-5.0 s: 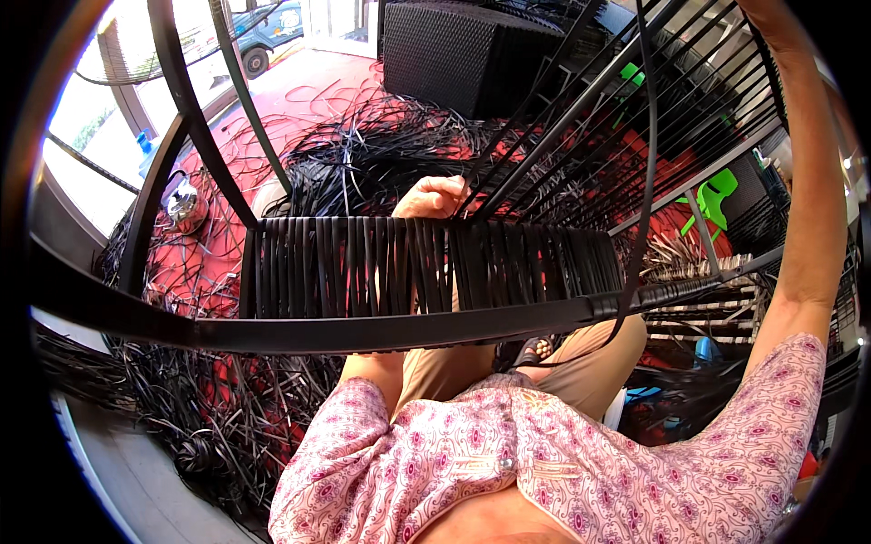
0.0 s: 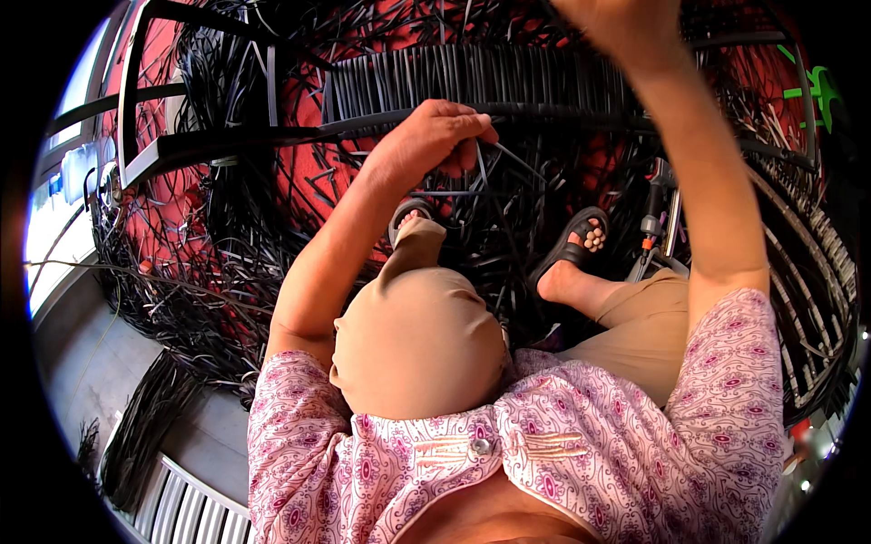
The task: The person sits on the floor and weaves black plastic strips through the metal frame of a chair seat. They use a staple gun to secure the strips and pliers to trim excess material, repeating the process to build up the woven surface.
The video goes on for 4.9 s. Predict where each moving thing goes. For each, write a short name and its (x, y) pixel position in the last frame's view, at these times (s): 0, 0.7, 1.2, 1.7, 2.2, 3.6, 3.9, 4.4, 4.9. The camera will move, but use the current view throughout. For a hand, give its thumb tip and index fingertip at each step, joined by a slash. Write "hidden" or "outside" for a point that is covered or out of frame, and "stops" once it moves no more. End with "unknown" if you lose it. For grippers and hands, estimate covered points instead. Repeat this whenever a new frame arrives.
black metal chair frame: (470, 84) (514, 92) (495, 81) (477, 81) (478, 87) (450, 71) (444, 79) (452, 75) (443, 73)
black plastic strip: (501, 147) (430, 127) (412, 72) (425, 68) (459, 63) (465, 137) (465, 161) (440, 103) (426, 86)
left hand: (490, 117)/(494, 144) (483, 53)/(503, 74) outside/(495, 8) outside/(500, 10) (472, 0)/(496, 9) (449, 120)/(454, 116) (470, 153)/(474, 177) (424, 71)/(472, 100) (464, 108)/(466, 87)
right hand: outside (505, 75)/(484, 50) (477, 59)/(485, 24) (481, 47)/(487, 46) (474, 38)/(483, 48) (471, 112)/(470, 96) (473, 119)/(470, 97) (462, 96)/(472, 96) (461, 95)/(468, 101)

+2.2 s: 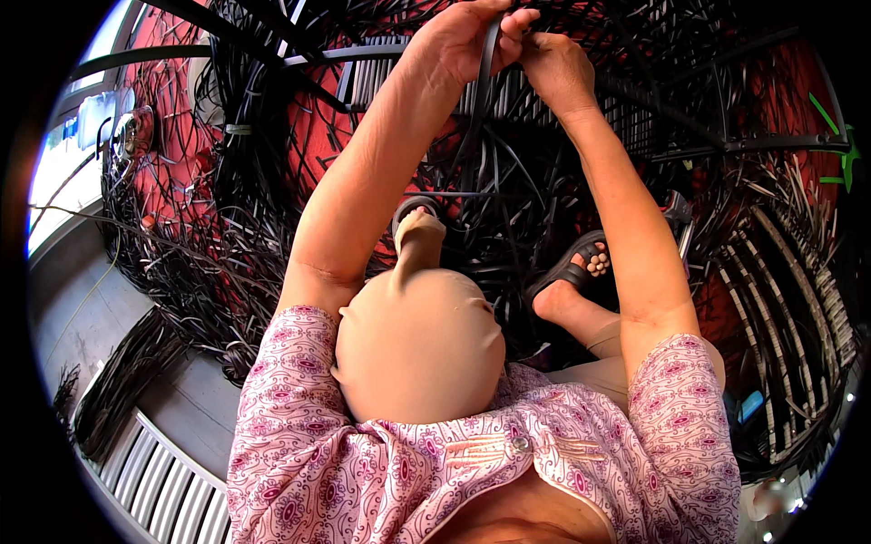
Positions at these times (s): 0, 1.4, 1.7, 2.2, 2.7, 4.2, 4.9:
black metal chair frame: (504, 92) (477, 72) (470, 80) (479, 76) (471, 73) (453, 83) (451, 90)
black plastic strip: (487, 65) (483, 142) (479, 168) (461, 104) (452, 83) (470, 73) (505, 160)
left hand: (510, 2)/(534, 15) (470, 122)/(475, 118) (485, 160)/(486, 185) (449, 69)/(495, 107) (486, 112)/(492, 91) (467, 117)/(466, 90) (477, 140)/(484, 151)
right hand: (507, 41)/(516, 54) (493, 117)/(494, 100) (494, 125)/(494, 102) (486, 100)/(497, 101) (485, 98)/(492, 105) (479, 94)/(476, 103) (490, 135)/(480, 106)

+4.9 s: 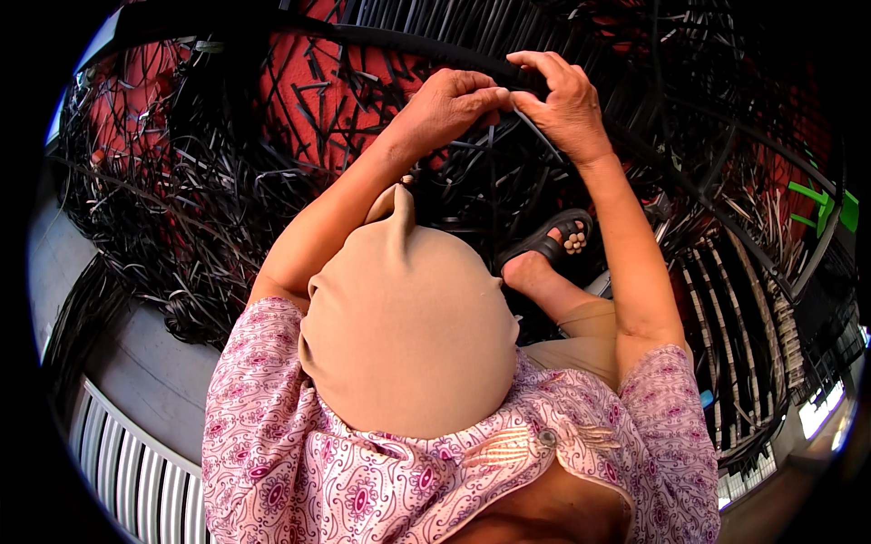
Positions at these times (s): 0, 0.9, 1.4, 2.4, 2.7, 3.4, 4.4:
black metal chair frame: (487, 34) (534, 33) (540, 40) (569, 49) (570, 48) (551, 34) (521, 26)
black plastic strip: (528, 122) (525, 73) hidden hidden hidden hidden hidden
grey pneumatic staple gun: (656, 215) (656, 215) (656, 215) (646, 216) (652, 219) (663, 84) (588, 39)
left hand: (504, 95)/(504, 107) (526, 58)/(522, 42) outside outside outside outside outside
right hand: (517, 92)/(515, 59) (509, 69)/(529, 58) (648, 39)/(670, 18) (627, 222)/(654, 219) (638, 226)/(664, 225) (638, 138)/(673, 85) (607, 97)/(627, 38)

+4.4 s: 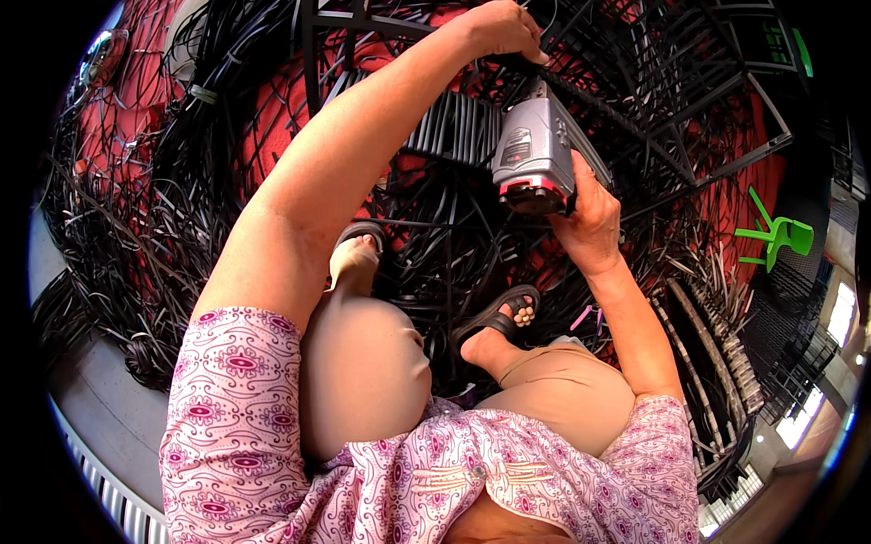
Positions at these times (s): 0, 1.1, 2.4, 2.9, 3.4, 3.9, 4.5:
black metal chair frame: (483, 125) (493, 130) (521, 147) (529, 150) (517, 140) (525, 134) (515, 132)
grey pneumatic staple gun: (538, 152) (565, 149) (579, 273) stops
pink-handled cutting pliers: (588, 317) (588, 317) (592, 315) (628, 311) (554, 253) (482, 254) (574, 104)
left hand: (540, 61)/(528, 52) (537, 58)/(527, 54) outside/(473, 18) (517, 56)/(510, 50) (534, 74)/(512, 65) (563, 13)/(533, 37) (561, 12)/(532, 43)
right hand: (551, 195)/(572, 145) (558, 199)/(586, 153) (571, 308)/(582, 305) (628, 311)/(626, 313) (581, 300)/(537, 265) (524, 317)/(429, 259) (561, 131)/(597, 80)

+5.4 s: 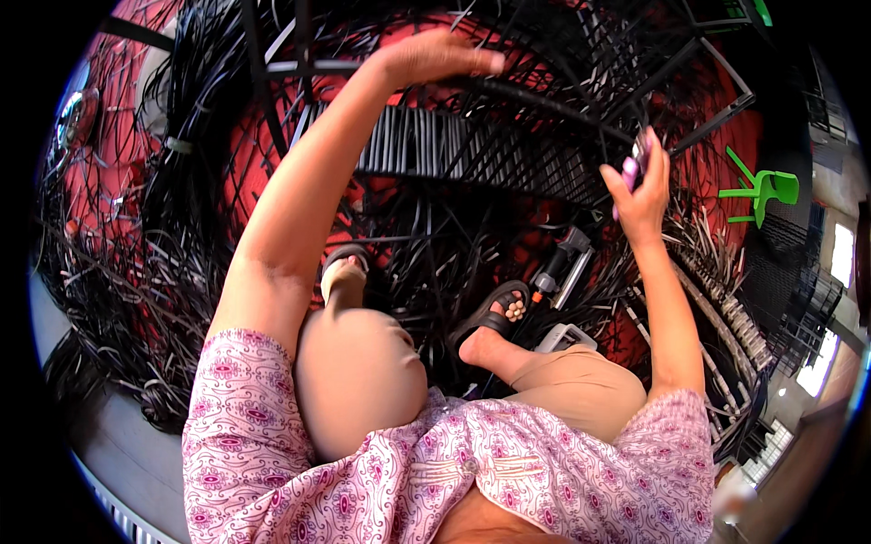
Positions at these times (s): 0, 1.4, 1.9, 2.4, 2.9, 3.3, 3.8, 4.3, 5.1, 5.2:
black metal chair frame: (476, 139) (513, 235) (537, 355) (477, 331) (490, 347) (495, 348) (489, 406) (461, 407) (475, 333) (484, 323)
black plastic strip: hidden (534, 152) outside outside (427, 308) (484, 264) (487, 364) outside (425, 255) (418, 229)
pink-handled cutting pliers: (634, 163) hidden hidden hidden hidden hidden (608, 271) stops
left hand: (498, 69)/(470, 79) (542, 145)/(544, 171) unknown
right hand: (605, 169)/(650, 133) (595, 120)/(588, 69) (550, 293)/(570, 243) (539, 295)/(542, 260) (510, 305)/(507, 290) (491, 308)/(490, 295) (513, 375)/(509, 383) (492, 391)/(504, 382) (473, 292)/(475, 274) (473, 283)/(479, 263)

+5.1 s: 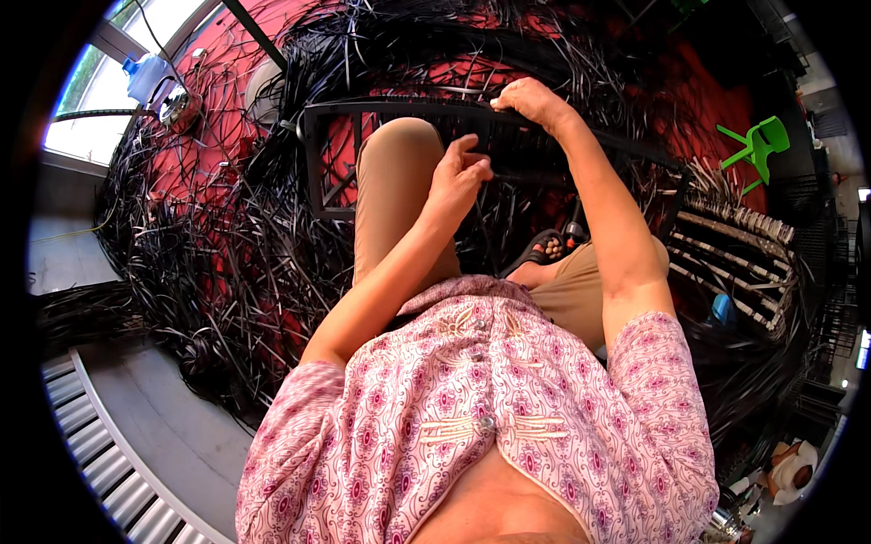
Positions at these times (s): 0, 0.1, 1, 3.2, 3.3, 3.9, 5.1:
black metal chair frame: (501, 152) (506, 150) (491, 150) (551, 173) (554, 167) (557, 166) (485, 192)
black plastic strip: (465, 92) (462, 85) (519, 204) (403, 205) (401, 202) (403, 197) (460, 217)
black plastic strip: hidden hidden hidden hidden hidden (740, 404) (352, 119)
left hand: (489, 162)/(478, 138) (494, 146)/(481, 119) (512, 291)/(508, 292) (467, 192)/(454, 179) (467, 192)/(455, 178) (463, 189)/(448, 177) (484, 204)/(465, 184)
right hand: (490, 107)/(492, 110) (491, 110)/(494, 110) (495, 126)/(500, 107) (699, 289)/(695, 282) (717, 312)/(715, 307) (726, 394)/(741, 403) (375, 117)/(371, 113)

